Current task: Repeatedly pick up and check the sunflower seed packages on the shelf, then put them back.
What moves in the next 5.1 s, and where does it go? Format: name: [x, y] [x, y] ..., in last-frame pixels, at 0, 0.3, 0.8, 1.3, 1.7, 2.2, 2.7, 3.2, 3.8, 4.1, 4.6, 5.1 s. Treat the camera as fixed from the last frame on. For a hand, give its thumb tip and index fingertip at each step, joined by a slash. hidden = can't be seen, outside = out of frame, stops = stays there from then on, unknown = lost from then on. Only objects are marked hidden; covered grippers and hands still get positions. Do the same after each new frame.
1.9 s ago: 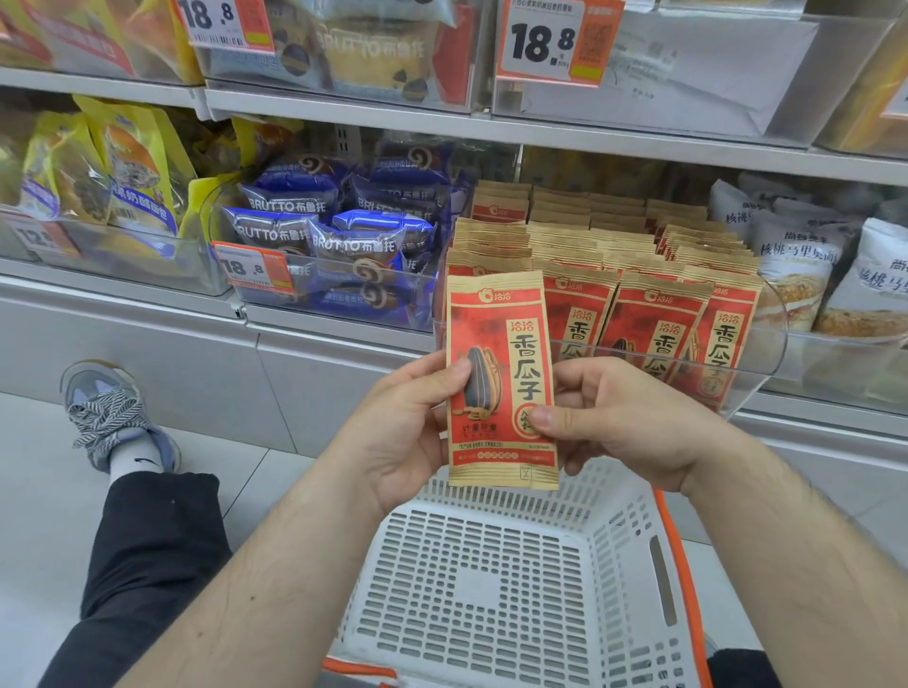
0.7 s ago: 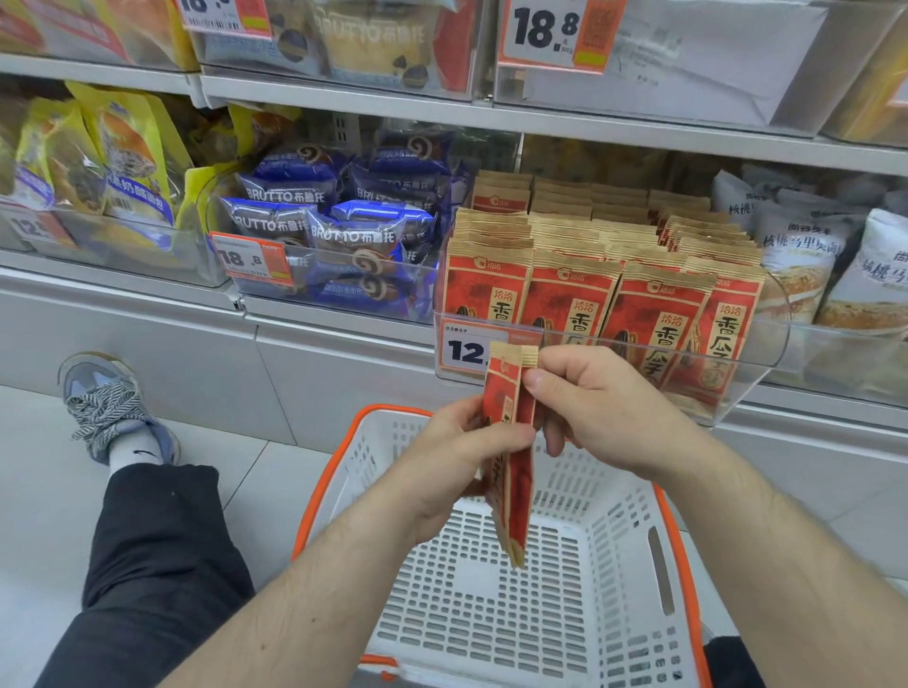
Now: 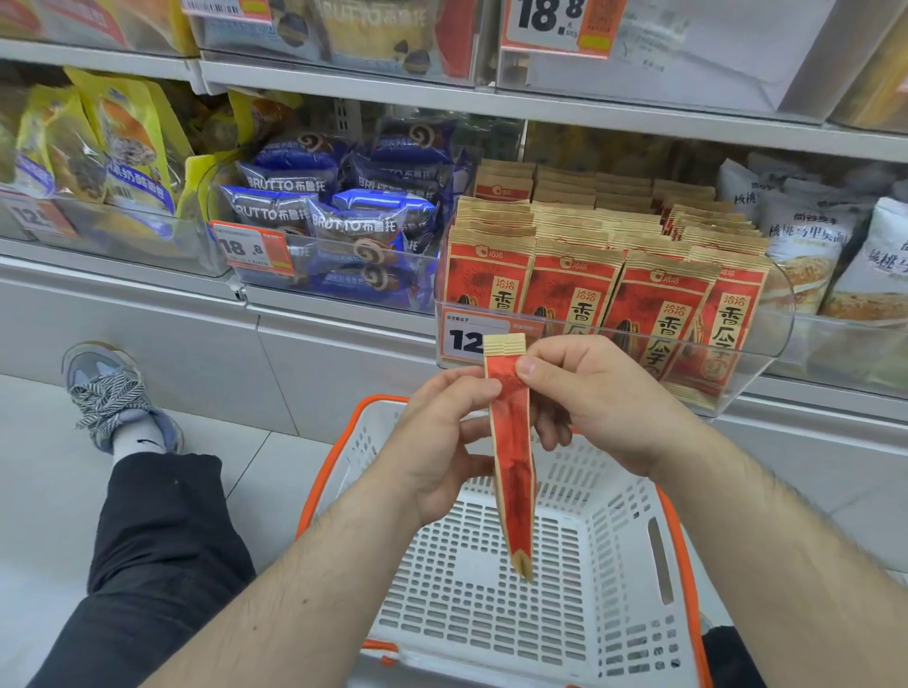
red and tan sunflower seed packet: [512, 451] [474, 413] [478, 412] [486, 403] [494, 431] [505, 441] [490, 417] [482, 396] [487, 436] [499, 454] [502, 461] [471, 427]
left hand: [504, 386]/[502, 387] [444, 359]/[447, 366] [443, 356]/[458, 371] [454, 341]/[481, 354] [462, 349]/[496, 357] [470, 351]/[507, 357] [457, 356]/[486, 360] [454, 370]/[476, 366] [507, 415]/[505, 394] [515, 400]/[521, 389] [504, 386]/[504, 386] [439, 357]/[450, 365]
right hand: [514, 362]/[517, 404] [503, 466]/[528, 482] [511, 458]/[531, 483] [493, 389]/[469, 408] [513, 349]/[510, 380] [538, 345]/[522, 377] [516, 388]/[515, 408] [516, 432]/[504, 424] [495, 413]/[508, 415] [511, 378]/[520, 410] [505, 378]/[508, 410] [517, 476]/[528, 499]

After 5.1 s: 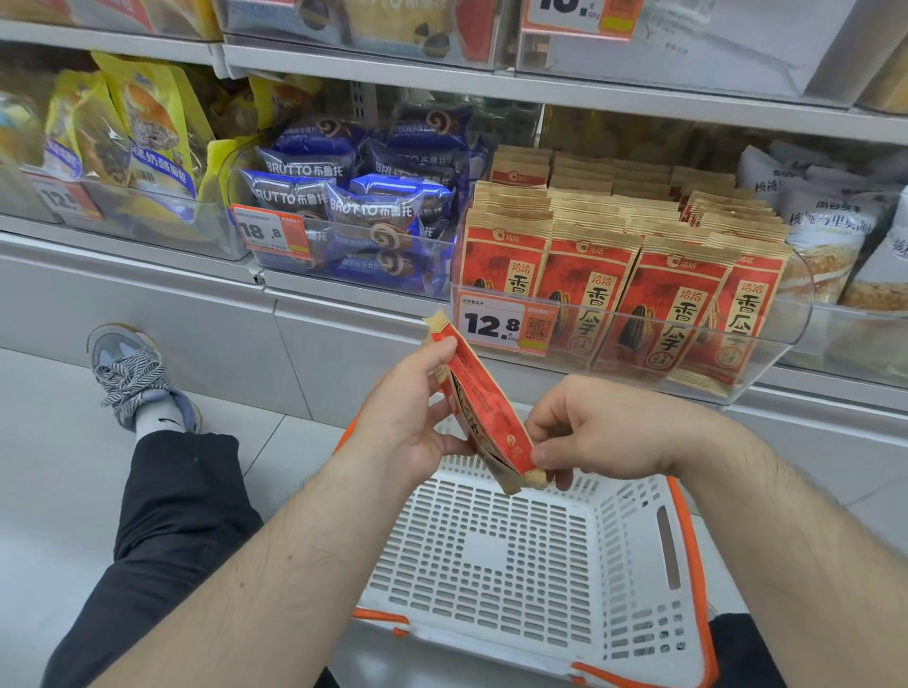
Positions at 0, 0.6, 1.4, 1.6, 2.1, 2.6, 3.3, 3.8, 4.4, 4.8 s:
red and tan sunflower seed packet: [485, 406] [493, 402] [501, 411] [499, 412] [503, 371] [639, 98] [523, 166] [515, 189] stops
left hand: [454, 338]/[465, 346] [465, 330]/[487, 355] [467, 340]/[494, 349] [468, 342]/[495, 350] [496, 286]/[518, 291] [497, 159]/[495, 154] [517, 189]/[521, 213] [515, 207]/[520, 216] [496, 189]/[503, 193] [489, 166]/[496, 171]
right hand: [530, 454]/[540, 475] [513, 397]/[510, 395] [515, 374]/[517, 388] [518, 378]/[522, 395] [530, 344]/[524, 351] [660, 120]/[660, 110] [547, 142]/[534, 148] [529, 156]/[538, 139] [537, 177]/[544, 183] [537, 179]/[540, 176]

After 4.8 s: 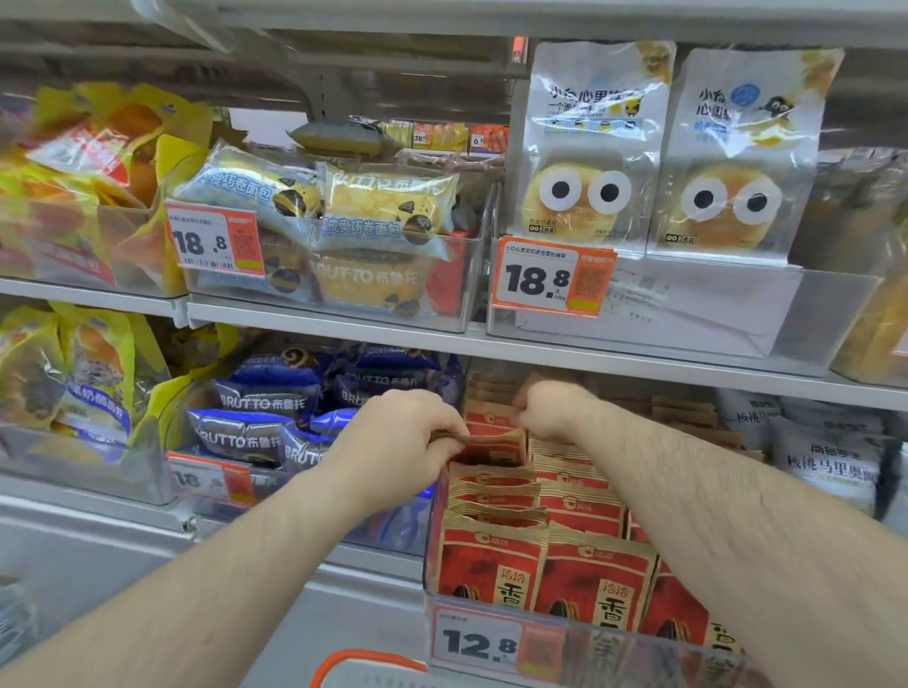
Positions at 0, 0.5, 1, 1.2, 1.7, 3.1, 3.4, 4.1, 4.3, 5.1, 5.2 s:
red and tan sunflower seed packet: [494, 417] [492, 427] [489, 439] stops
red and tan sunflower seed packet: [492, 447] [454, 443] [381, 367] [349, 412] outside outside outside outside outside outside outside
left hand: [465, 434]/[472, 435] [375, 428]/[394, 422] [315, 318]/[324, 323] [279, 297]/[289, 305] [377, 565]/[404, 568] outside outside outside outside outside outside
right hand: [515, 417]/[518, 408] [479, 451]/[494, 435] [430, 351]/[423, 393] [393, 335]/[385, 355] [424, 586]/[426, 609] outside outside outside outside outside outside

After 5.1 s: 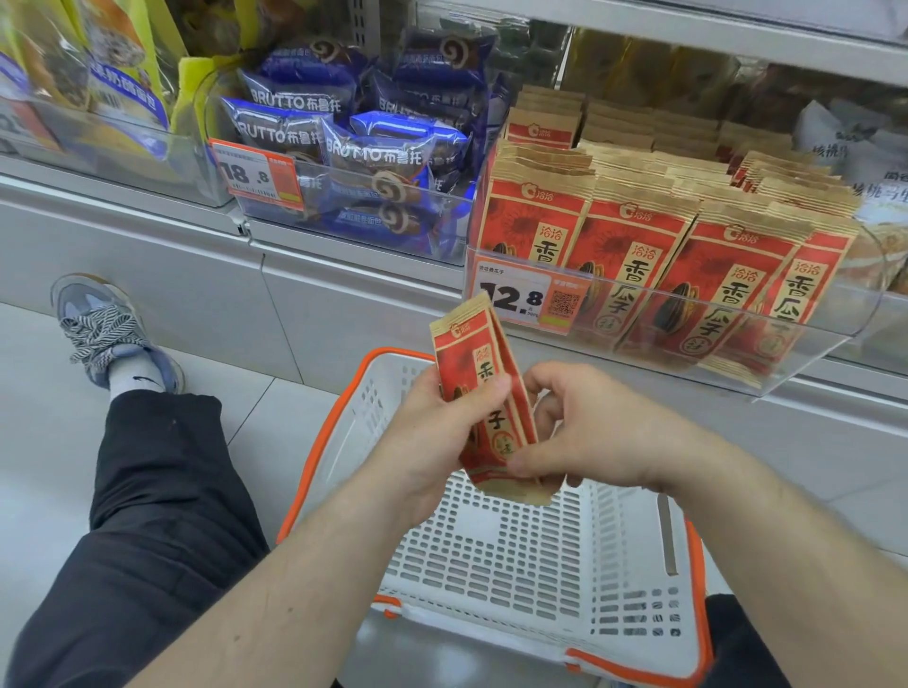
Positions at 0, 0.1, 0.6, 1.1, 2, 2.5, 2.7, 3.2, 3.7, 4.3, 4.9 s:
red and tan sunflower seed packet: [490, 401] [480, 405] [504, 445] [511, 447] [478, 410] [488, 411] [487, 413] [509, 438] [497, 435] [487, 379] [484, 412]
left hand: [506, 381]/[501, 370] [517, 390]/[497, 381] [542, 412]/[520, 373] [519, 390]/[509, 375] [456, 354]/[448, 361] [477, 361]/[482, 349] [448, 346]/[486, 352] [464, 339]/[510, 356] [446, 340]/[495, 356] [450, 358]/[478, 357] [499, 391]/[482, 364]
right hand: [507, 469]/[511, 419] [493, 473]/[499, 422] [521, 366]/[521, 394] [519, 364]/[527, 391] [504, 456]/[520, 485] [495, 407]/[476, 403] [479, 416]/[490, 399] [533, 343]/[525, 379] [521, 367]/[514, 383] [516, 435]/[507, 402] [469, 458]/[493, 420]

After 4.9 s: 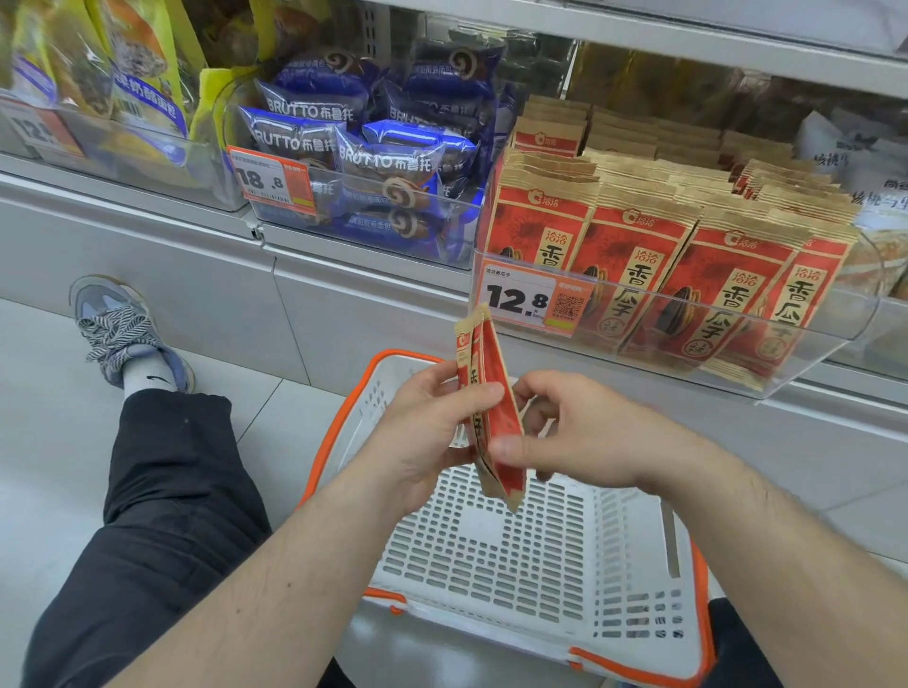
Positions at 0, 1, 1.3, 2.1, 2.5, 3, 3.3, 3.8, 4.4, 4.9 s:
red and tan sunflower seed packet: [491, 410] [516, 454] [505, 433] [478, 403] [489, 396] [492, 415] [508, 376] [602, 205] [627, 27] [557, 121]
left hand: [505, 390]/[488, 364] [517, 389]/[537, 413] [493, 372]/[513, 395] [455, 346]/[472, 362] [458, 336]/[496, 357] [445, 349]/[491, 359] [470, 293]/[514, 309] [505, 104]/[525, 107] [551, 163]/[557, 161] [559, 172]/[547, 185]
right hand: [476, 453]/[500, 418] [520, 372]/[538, 396] [509, 377]/[521, 408] [512, 458]/[528, 475] [500, 405]/[474, 408] [513, 380]/[509, 381] [531, 334]/[526, 337] [651, 182]/[639, 190] [658, 32]/[660, 21] [573, 110]/[575, 118]

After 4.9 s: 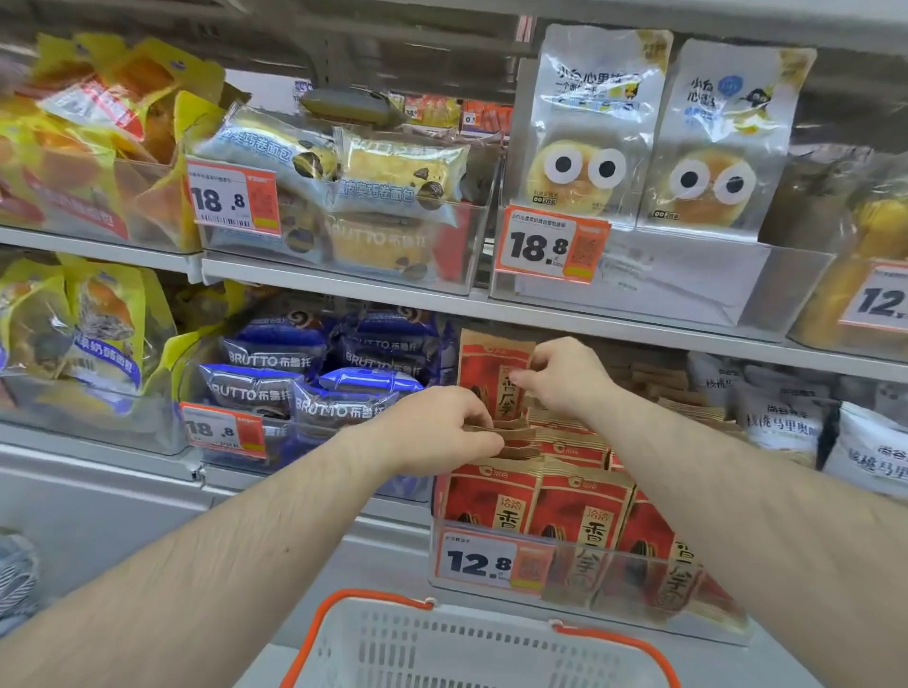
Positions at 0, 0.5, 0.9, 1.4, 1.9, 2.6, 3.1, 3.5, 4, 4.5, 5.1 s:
red and tan sunflower seed packet: [495, 377] [491, 394] [498, 383] [493, 391] [488, 400] stops
red and tan sunflower seed packet: hidden hidden [492, 410] [480, 386] [403, 367] [446, 620] outside outside outside outside outside
left hand: [503, 437]/[494, 440] [512, 413]/[478, 430] [476, 390]/[487, 396] [425, 357]/[451, 362] [349, 272]/[394, 292] [422, 519]/[437, 512] [445, 623]/[477, 624] [441, 633]/[472, 638] [437, 625]/[464, 626] [434, 635]/[456, 641] [443, 655]/[472, 652]
right hand: [507, 369]/[510, 376] [498, 377]/[502, 380] [514, 386]/[507, 381] [504, 367]/[490, 374] [478, 359]/[437, 339] [453, 529]/[454, 540] [514, 614]/[529, 685] [522, 635]/outside [515, 651]/outside outside outside

